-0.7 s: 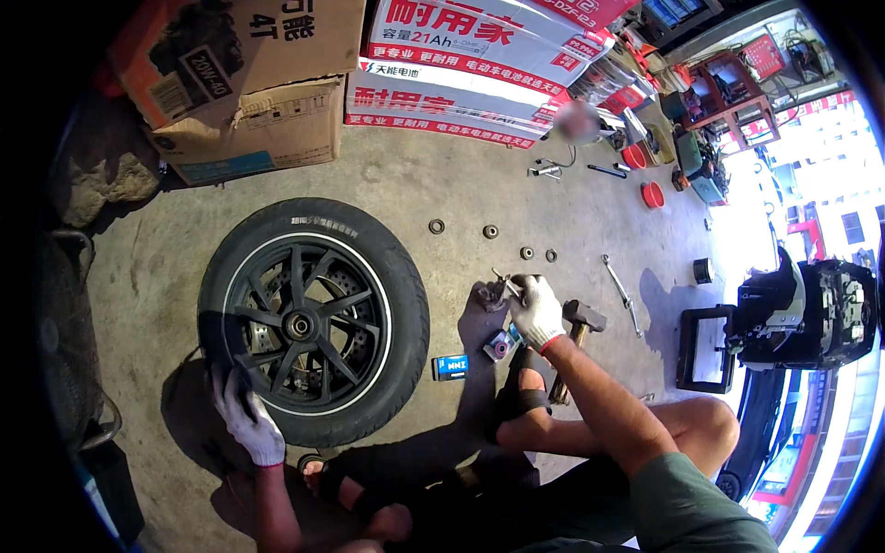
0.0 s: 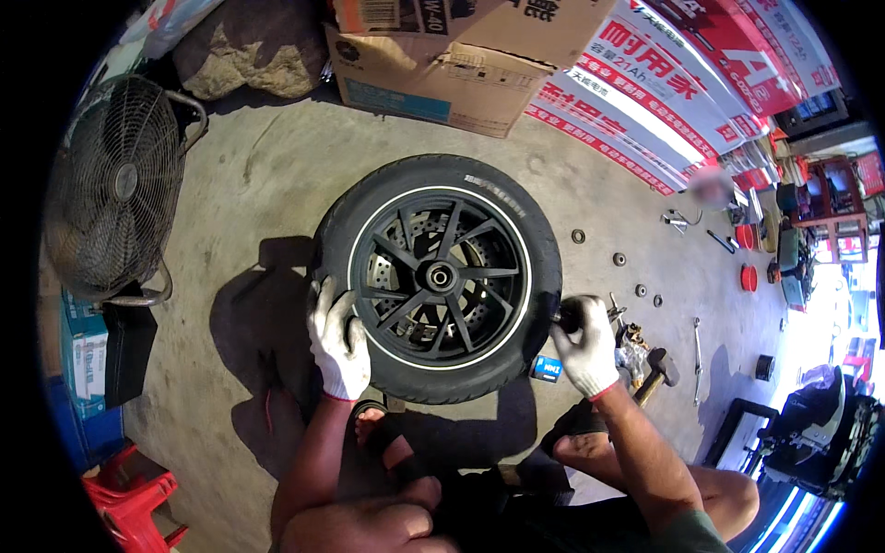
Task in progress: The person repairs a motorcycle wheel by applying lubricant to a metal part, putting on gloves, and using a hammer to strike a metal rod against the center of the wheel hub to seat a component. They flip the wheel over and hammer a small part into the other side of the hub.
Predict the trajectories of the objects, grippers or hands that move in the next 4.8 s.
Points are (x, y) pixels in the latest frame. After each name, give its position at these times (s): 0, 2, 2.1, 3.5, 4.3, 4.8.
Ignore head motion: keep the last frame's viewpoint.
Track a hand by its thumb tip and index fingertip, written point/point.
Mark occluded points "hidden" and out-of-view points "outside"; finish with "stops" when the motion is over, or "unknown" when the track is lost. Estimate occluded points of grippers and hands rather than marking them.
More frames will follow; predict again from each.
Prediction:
sledgehammer with wooden handle: (657, 375) (657, 375) (657, 375) (603, 285) (482, 285) (486, 286)
wheel bearing with red seal: (564, 318) (441, 279) stops
left hand: (357, 318)/(350, 296) (410, 320)/(403, 284) (429, 323)/(419, 279) (400, 330)/(399, 300) stops
right hand: (558, 328)/(570, 305) (476, 270)/(486, 254) (513, 276)/(519, 262) (580, 347)/(584, 332) (477, 357)/(489, 336) (476, 362)/(494, 332)

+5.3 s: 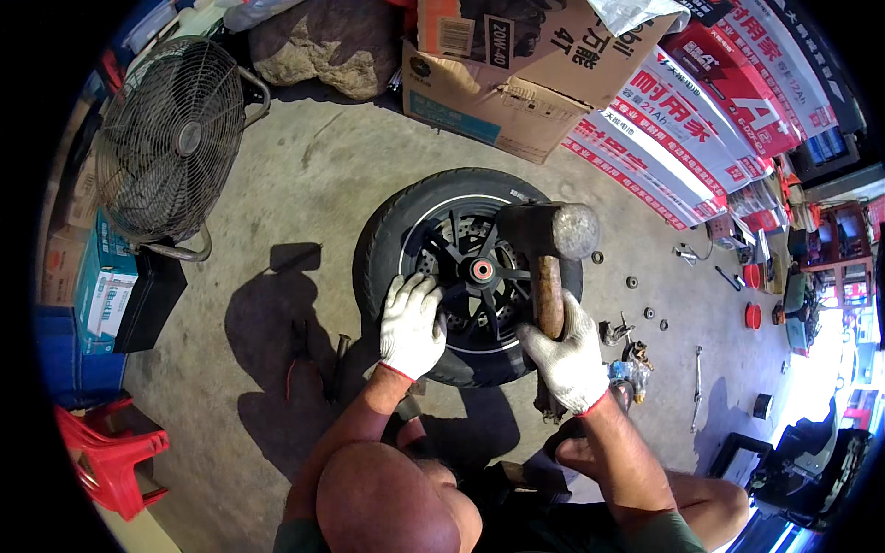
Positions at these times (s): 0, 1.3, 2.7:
sledgehammer with wooden handle: (548, 263) (539, 278) (530, 272)

